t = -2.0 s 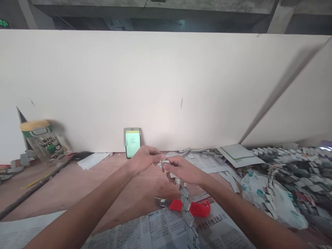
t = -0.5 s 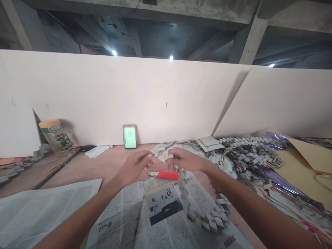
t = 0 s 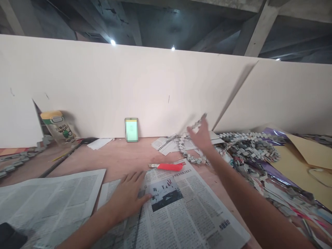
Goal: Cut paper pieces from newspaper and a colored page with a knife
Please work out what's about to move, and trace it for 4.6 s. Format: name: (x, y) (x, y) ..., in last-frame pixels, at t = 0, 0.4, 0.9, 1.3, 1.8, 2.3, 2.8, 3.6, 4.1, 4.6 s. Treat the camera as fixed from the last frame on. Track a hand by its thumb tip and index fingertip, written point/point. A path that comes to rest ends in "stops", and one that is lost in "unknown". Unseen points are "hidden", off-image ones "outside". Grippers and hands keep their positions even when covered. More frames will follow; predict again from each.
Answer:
woven newspaper chain: (192, 156) (199, 161) stops
red utility knife: (167, 167) (169, 165) (174, 161) (178, 160) (176, 163) (175, 151) (166, 167) (183, 164) (135, 165) (163, 158)
clear plastic set square: (124, 218) (124, 218) (124, 218) (133, 196) (132, 197) (137, 178) (142, 202) (154, 182) hidden hidden
newspaper sheet with dark photo: (163, 207) (163, 207) (162, 207) (166, 202) (167, 206) (169, 203) stops
left hand: (150, 193)/(147, 173) (142, 184)/(138, 175) (141, 179)/(137, 178) (153, 165)/(154, 165) (137, 206)/(139, 175) (133, 153)/(134, 154) (171, 200)/(176, 207) (150, 184)/(153, 162) unknown
right hand: (182, 137)/(189, 125) (171, 169)/(171, 165) (172, 165)/(174, 164) (177, 165)/(178, 167) (177, 168)/(174, 163) (174, 153)/(168, 153) (164, 177)/(165, 174) (176, 171)/(178, 172) (140, 181)/(142, 173) (162, 161)/(167, 163)

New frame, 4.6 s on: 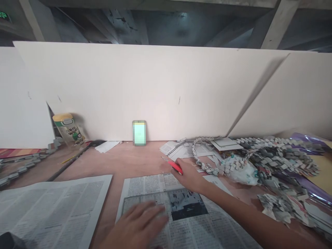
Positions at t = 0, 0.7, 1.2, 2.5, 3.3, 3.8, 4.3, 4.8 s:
red utility knife: (174, 165) (171, 171) (175, 166) (176, 169) (176, 170) (177, 161) (173, 132) (151, 147)
clear plastic set square: hidden (155, 199) (155, 198) (153, 190) stops
right hand: (173, 169)/(179, 172) (173, 173)/(173, 173) (176, 168)/(180, 172) (179, 171)/(179, 171) (180, 172)/(177, 171) (175, 166)/(176, 158) (172, 136)/(163, 142) (141, 152)/(142, 151)

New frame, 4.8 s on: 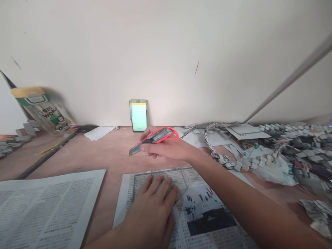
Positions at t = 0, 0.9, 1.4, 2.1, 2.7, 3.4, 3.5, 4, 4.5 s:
red utility knife: (157, 138) (157, 144) (157, 148) (154, 150) (154, 151) stops
clear plastic set square: (160, 191) (160, 191) (159, 192) (160, 192) (160, 192) (160, 192) (160, 192) (160, 192) (158, 203)
left hand: (173, 215)/(181, 192) (173, 215)/(181, 193) (173, 216)/(181, 193) (173, 218)/(181, 194) (173, 217)/(181, 193) (172, 217)/(181, 195) (172, 217)/(181, 194) (172, 217)/(181, 194) (167, 237)/(184, 209)
right hand: (142, 146)/(142, 143) (148, 153)/(142, 154) (148, 159)/(141, 161) (146, 161)/(141, 163) (147, 161)/(141, 163) (147, 161)/(142, 163) (147, 160)/(142, 163) (148, 159)/(143, 163) (147, 163)/(143, 165)

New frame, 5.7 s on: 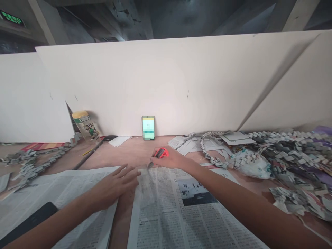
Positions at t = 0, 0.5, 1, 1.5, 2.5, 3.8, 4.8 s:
red utility knife: (159, 154) (159, 167) (161, 165) (161, 167) (160, 172) (154, 190) (153, 200)
clear plastic set square: (145, 194) (140, 194) (138, 194) (138, 194) (138, 198) stops
left hand: (123, 186)/(139, 185) (153, 187)/(144, 164) (150, 188)/(145, 165) (149, 187)/(148, 164) (148, 188)/(148, 167) (147, 185)/(147, 166) unknown
right hand: (154, 160)/(155, 162) (152, 169)/(153, 171) (153, 166)/(152, 168) (152, 170)/(150, 170) (156, 176)/(156, 179) (151, 189)/(148, 181) (150, 198)/(147, 189)

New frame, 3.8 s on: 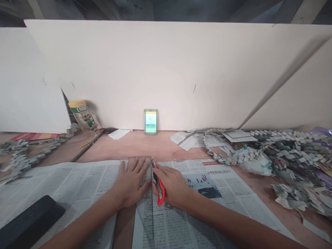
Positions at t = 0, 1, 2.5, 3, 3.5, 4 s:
red utility knife: (158, 185) (158, 194) (162, 224) (162, 233) (162, 238) (162, 236)
right hand: (155, 183)/(152, 175) (155, 193)/(151, 183) (161, 229)/(152, 209) (161, 242)/(154, 219) outside/(158, 233) outside/(157, 238)

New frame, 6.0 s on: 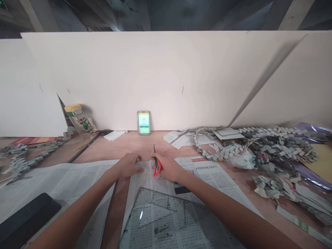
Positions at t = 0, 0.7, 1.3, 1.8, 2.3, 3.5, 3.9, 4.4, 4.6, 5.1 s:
red utility knife: (157, 163) (160, 155) (162, 153) (163, 149) (163, 150) (155, 147) (161, 150) (167, 155) (170, 156) (175, 149)
clear plastic set square: (158, 218) (158, 218) (158, 218) (158, 218) (158, 218) (158, 218) (158, 218) (163, 208) (162, 206) (160, 203)
newspaper sheet with dark photo: (183, 200) (184, 196) (185, 197) (184, 198) (184, 198) (185, 199) (181, 194) stops
left hand: (143, 169)/(142, 159) (151, 156)/(155, 155) (153, 154)/(155, 153) (154, 162)/(158, 161) (154, 165)/(159, 162) (153, 163)/(149, 165) (150, 160)/(148, 152) (159, 232)/(167, 198) (158, 235)/(169, 200) (169, 226)/(178, 202)
right hand: (159, 169)/(152, 159) (154, 157)/(151, 153) (155, 157)/(153, 151) (156, 156)/(154, 148) (156, 163)/(152, 153) (153, 160)/(150, 152) (161, 156)/(155, 149) (163, 159)/(161, 153) (165, 160)/(164, 153) (168, 150)/(168, 145)

